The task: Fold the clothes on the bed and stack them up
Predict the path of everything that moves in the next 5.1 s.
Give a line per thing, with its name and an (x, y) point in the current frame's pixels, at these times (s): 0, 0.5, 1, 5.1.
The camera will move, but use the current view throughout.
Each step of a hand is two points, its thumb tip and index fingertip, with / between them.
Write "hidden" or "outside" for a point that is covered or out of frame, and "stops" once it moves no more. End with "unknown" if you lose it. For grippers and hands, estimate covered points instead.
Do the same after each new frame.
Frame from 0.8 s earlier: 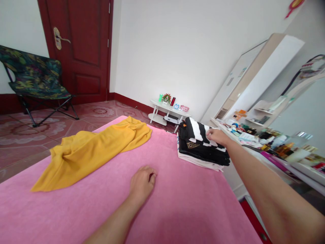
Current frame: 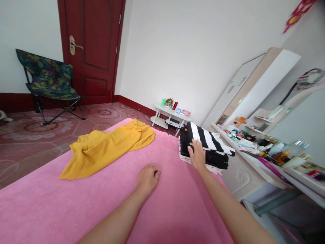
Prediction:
yellow long-sleeved top: (107, 147) (107, 147) (107, 147) (157, 204)
left hand: (157, 173)/(160, 173) (155, 186)/(158, 179) (97, 174)/(104, 156) (127, 165)/(121, 151)
right hand: (188, 148)/(191, 140) (157, 187)/(158, 175) (159, 187)/(158, 180) unknown

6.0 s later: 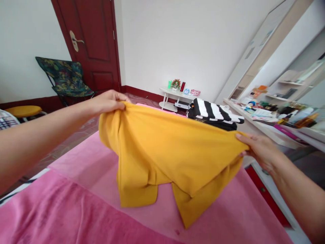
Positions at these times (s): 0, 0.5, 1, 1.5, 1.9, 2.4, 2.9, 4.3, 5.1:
yellow long-sleeved top: (170, 149) (165, 145) (165, 146) (164, 145) (167, 146) (168, 147) (170, 137) (171, 147) (171, 145)
left hand: (126, 109)/(133, 109) (139, 189)/(149, 165) (122, 162)/(131, 149) (114, 148)/(115, 148) (147, 126)/(148, 123) (130, 159)/(136, 162) (144, 140)/(143, 137) (142, 137)/(140, 138) (108, 134)/(116, 135)

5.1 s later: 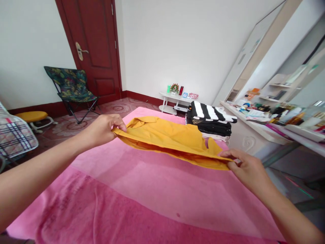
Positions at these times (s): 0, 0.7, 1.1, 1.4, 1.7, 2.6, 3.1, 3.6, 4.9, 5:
yellow long-sleeved top: (170, 139) (166, 159) (164, 169) (168, 164) (168, 157) (167, 160) (165, 160) (167, 156) (167, 160) (167, 159)

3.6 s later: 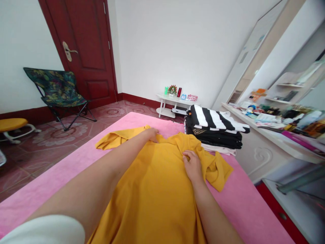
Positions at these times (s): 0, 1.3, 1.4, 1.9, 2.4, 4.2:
yellow long-sleeved top: (160, 184) (160, 187) (160, 186) (159, 196) (161, 198) (145, 189)
left hand: (157, 143)/(159, 134) (160, 154)/(161, 146) (160, 155)/(161, 146) unknown
right hand: (186, 157)/(182, 154) (187, 146)/(191, 143) (192, 144)/(194, 142) (188, 154)/(186, 149) (224, 166)/(227, 169) (172, 170)/(175, 160)

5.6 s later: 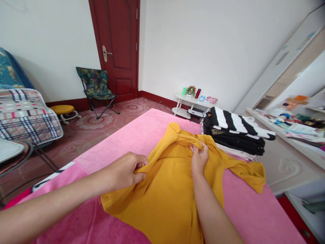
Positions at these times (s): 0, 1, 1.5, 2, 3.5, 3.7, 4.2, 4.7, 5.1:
yellow long-sleeved top: (173, 182) (183, 176) (186, 179) (185, 177) (189, 174) (189, 175) (185, 184) (185, 184) (185, 191)
left hand: (143, 175)/(142, 175) (176, 161)/(174, 153) (174, 158)/(174, 157) (170, 153)/(175, 154) (175, 157)/(176, 160) (175, 157)/(176, 160) (176, 155)/(175, 161) (165, 178)/(173, 168) (137, 241)/(152, 219)
right hand: (195, 146)/(198, 140) (186, 136)/(189, 133) (204, 138)/(203, 137) (182, 138)/(183, 141) (183, 127)/(184, 129) (189, 128)/(188, 128) (180, 143)/(181, 137) (182, 162)/(176, 152) (179, 162)/(172, 158)

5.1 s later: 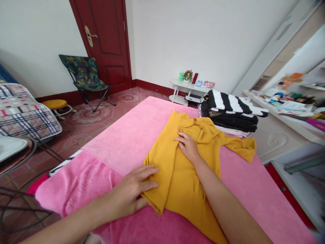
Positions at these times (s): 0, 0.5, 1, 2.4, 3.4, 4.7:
left hand: (150, 202)/(160, 186) (166, 204)/(172, 196) (154, 186)/(159, 167) (137, 193)/(138, 186) (156, 212)/(157, 208) (182, 140)/(183, 132)
right hand: (180, 143)/(174, 139) (186, 141)/(180, 137) (186, 141)/(180, 138) (185, 142)/(180, 138) (190, 222)/(185, 209) (269, 158)/(267, 153)

